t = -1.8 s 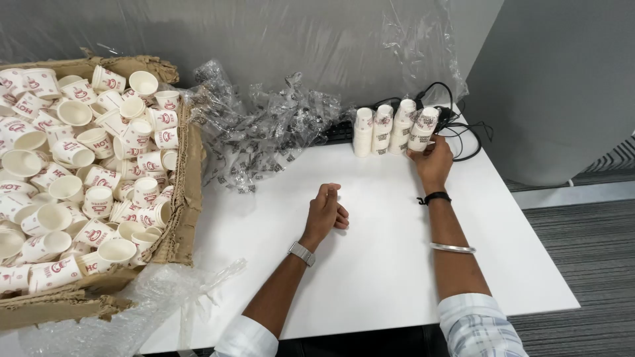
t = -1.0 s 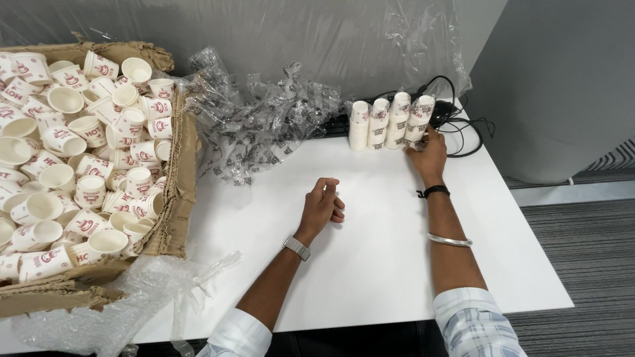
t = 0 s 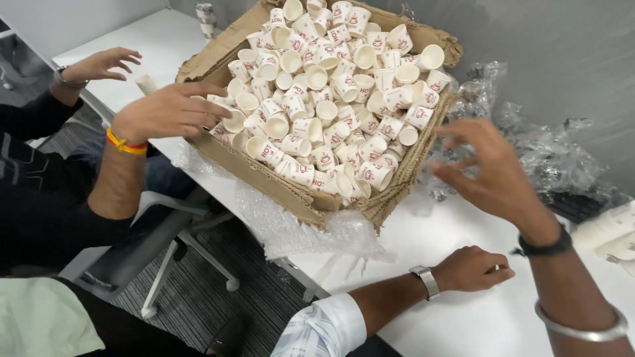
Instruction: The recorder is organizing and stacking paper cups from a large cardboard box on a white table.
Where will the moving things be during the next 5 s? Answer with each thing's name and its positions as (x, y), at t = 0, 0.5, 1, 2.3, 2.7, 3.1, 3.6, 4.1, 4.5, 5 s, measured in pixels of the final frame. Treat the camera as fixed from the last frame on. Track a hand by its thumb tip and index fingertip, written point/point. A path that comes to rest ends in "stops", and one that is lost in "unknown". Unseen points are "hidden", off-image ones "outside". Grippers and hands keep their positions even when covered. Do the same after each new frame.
white paper cup with red print: hidden hidden hidden hidden hidden (342, 72) (480, 143) (490, 252) (542, 273) (580, 312)
left hand: (481, 262)/(473, 260) (190, 97)/(195, 75) (443, 252)/(448, 233) (143, 44)/(142, 36) (235, 101)/(236, 96) (477, 210)/(473, 206) (476, 212)/(482, 216) (482, 217)/(496, 221) (493, 239)/(497, 233) (494, 238)/(496, 235)
right hand: (431, 169)/(433, 132) (348, 115)/(330, 44) (346, 111)/(328, 67) (349, 108)/(327, 64) (354, 100)/(329, 76) (352, 92)/(342, 60) (470, 167)/(470, 124) (472, 271)/(479, 230) (513, 268)/(521, 258) (558, 317)/(566, 312)

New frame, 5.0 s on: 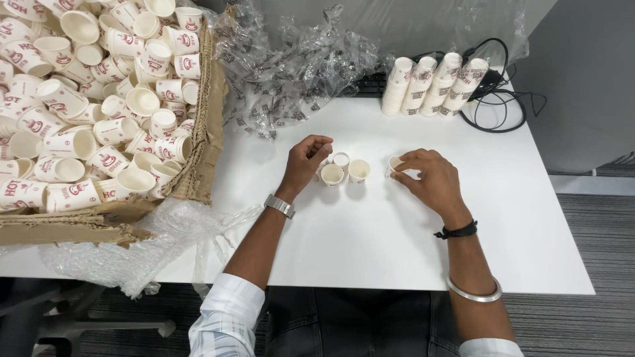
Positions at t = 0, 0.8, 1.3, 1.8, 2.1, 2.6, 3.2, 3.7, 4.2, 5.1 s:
white paper cup with red print: (358, 172) (361, 163) (391, 166) hidden hidden hidden hidden hidden hidden hidden
white paper cup with red print: (332, 176) (336, 161) (338, 152) (382, 153) (393, 168) hidden hidden hidden hidden hidden
white paper cup with red print: (340, 161) hidden hidden hidden (340, 163) (345, 159) (391, 150) (389, 171) hidden hidden
white paper cup with red print: hidden hidden hidden hidden hidden hidden hidden (347, 184) (357, 198) (356, 166)
left hand: (330, 147)/(332, 143) (367, 180)/(357, 151) (352, 163)/(337, 141) (372, 186)/(357, 151) (360, 171)/(345, 151) (347, 164)/(346, 161) (363, 170)/(362, 165) (345, 157)/(349, 157) (348, 174)/(353, 139) (363, 166)/(360, 157)
right hand: (394, 178)/(397, 171) (371, 177)/(370, 169) (401, 178)/(397, 177) (392, 170)/(385, 162) (409, 176)/(399, 173) (405, 172)/(394, 165) (396, 165)/(395, 164) (403, 179)/(393, 172) (356, 208)/(354, 188) (394, 181)/(391, 177)

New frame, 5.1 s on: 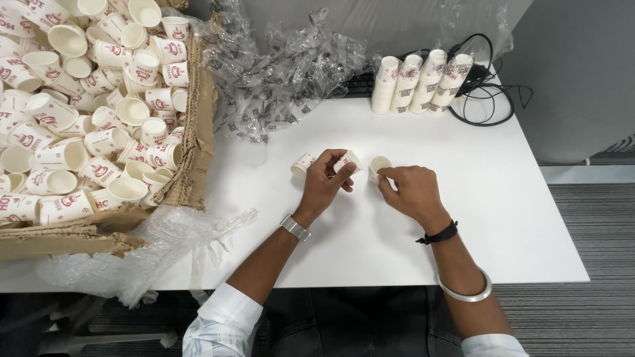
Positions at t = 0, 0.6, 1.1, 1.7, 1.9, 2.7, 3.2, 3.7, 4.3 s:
white paper cup with red print: (346, 165) (387, 145) (380, 160) hidden hidden hidden hidden hidden hidden
white paper cup with red print: hidden hidden hidden hidden hidden (353, 165) (363, 163) (391, 169) (358, 214)
white paper cup with red print: (303, 166) (309, 162) (313, 160) (348, 164) (345, 169) (346, 169) (344, 172) (334, 161) (334, 163)
left hand: (352, 164)/(350, 156) (326, 152)/(326, 151) (326, 159)/(313, 153) (351, 168)/(342, 150) (358, 174)/(354, 158) (355, 172)/(346, 160) (360, 178)/(351, 160) (346, 160)/(338, 148) (342, 158)/(338, 153)
right hand: (384, 178)/(381, 174) (397, 159)/(392, 153) (389, 163)/(382, 156) (365, 171)/(362, 168) (362, 176)/(362, 173) (365, 172)/(367, 171) (370, 170)/(371, 174) (401, 170)/(393, 169) (385, 171)/(379, 155)

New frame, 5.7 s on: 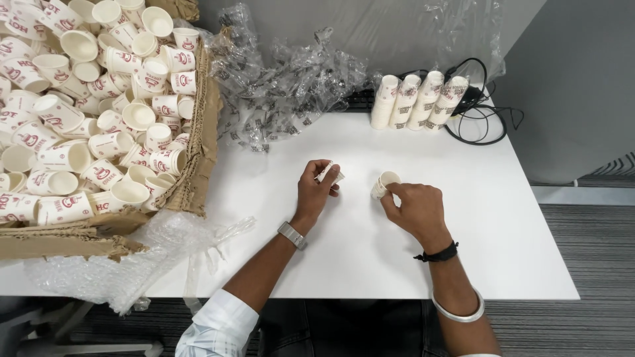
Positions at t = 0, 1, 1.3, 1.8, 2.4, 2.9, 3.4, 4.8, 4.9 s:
white paper cup with red print: (330, 175) (339, 179) (353, 186) (386, 179) hidden hidden hidden hidden hidden
left hand: (337, 168)/(332, 167) (342, 173)/(343, 172) (349, 181)/(355, 179) (333, 168)/(349, 176) (333, 170)/(335, 172) (349, 175)/(344, 185) (340, 189)/(337, 172) (327, 168)/(334, 170) (330, 170)/(336, 172)
right hand: (389, 193)/(391, 195) (396, 193)/(392, 188) (375, 197)/(374, 183) (401, 188)/(395, 179) (384, 194)/(399, 163) (189, 156)/(161, 112) (144, 126)/(97, 82) (329, 222)/(327, 187) (330, 220)/(331, 186)

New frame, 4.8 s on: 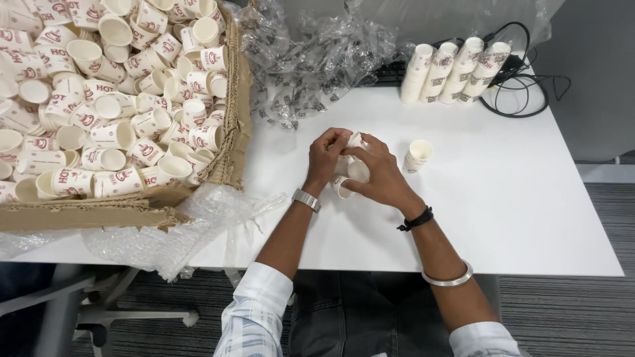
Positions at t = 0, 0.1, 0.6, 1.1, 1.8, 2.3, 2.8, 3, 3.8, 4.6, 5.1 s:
white paper cup with red print: hidden hidden (356, 139) (359, 138) (421, 155) hidden hidden hidden hidden hidden hidden
white paper cup with red print: (354, 142) (358, 139) (350, 135) (353, 143) (352, 140) (367, 138) (423, 154) hidden hidden hidden hidden
white paper cup with red print: hidden hidden hidden (367, 167) (367, 167) (367, 167) (367, 167) (367, 167) (367, 154) (435, 135) (425, 147)
white paper cup with red print: (357, 172) (357, 172) (364, 186) stops
left hand: (344, 133)/(351, 135) (347, 134)/(353, 137) (355, 142)/(356, 128) (353, 145)/(358, 135) (352, 140)/(357, 132) (353, 143)/(362, 136) (344, 132)/(357, 133) (352, 137)/(361, 136) (360, 147)/(370, 146) (349, 133)/(367, 136) (335, 128)/(363, 133)
right hand: (346, 185)/(344, 151) (347, 183)/(348, 149) (365, 149)/(364, 131) (370, 142)/(370, 137) (431, 169)/(422, 158) (381, 143)/(380, 136) (439, 167)/(428, 158) (400, 169)/(391, 160) (371, 166)/(369, 146) (450, 140)/(447, 137) (371, 164)/(363, 156)

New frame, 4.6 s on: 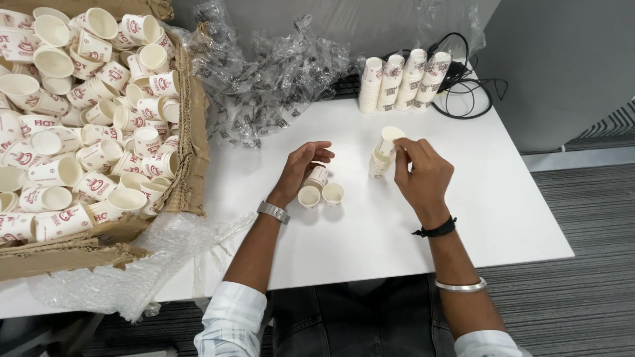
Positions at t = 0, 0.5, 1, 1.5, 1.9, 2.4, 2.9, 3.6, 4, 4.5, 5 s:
white paper cup with red print: (390, 140) (383, 152) hidden hidden hidden hidden hidden hidden hidden hidden hidden
white paper cup with red print: (310, 194) (310, 194) (310, 194) (310, 194) (310, 194) (310, 194) (338, 249) (356, 240) (336, 246) (384, 162) (388, 136)
white paper cup with red print: hidden hidden (320, 161) (321, 146) (367, 123) (383, 150) (380, 149) (380, 149) (380, 149) hidden hidden
white paper cup with red print: (317, 178) (313, 179) (317, 164) (317, 151) stops
left hand: (312, 145)/(330, 147) (297, 141)/(326, 144) (295, 140)/(328, 142) (309, 146)/(321, 145) (308, 146)/(320, 147) (304, 144)/(318, 148) stops
right hand: (404, 143)/(401, 141) (334, 172)/(326, 165) (327, 159)/(319, 150) (320, 160)/(321, 153) (373, 132)/(371, 127) (395, 165)/(387, 157) (335, 256)/(339, 239) (354, 241)/(353, 227) (347, 277)/(346, 237) (395, 177)/(389, 168) (397, 147)/(389, 139)

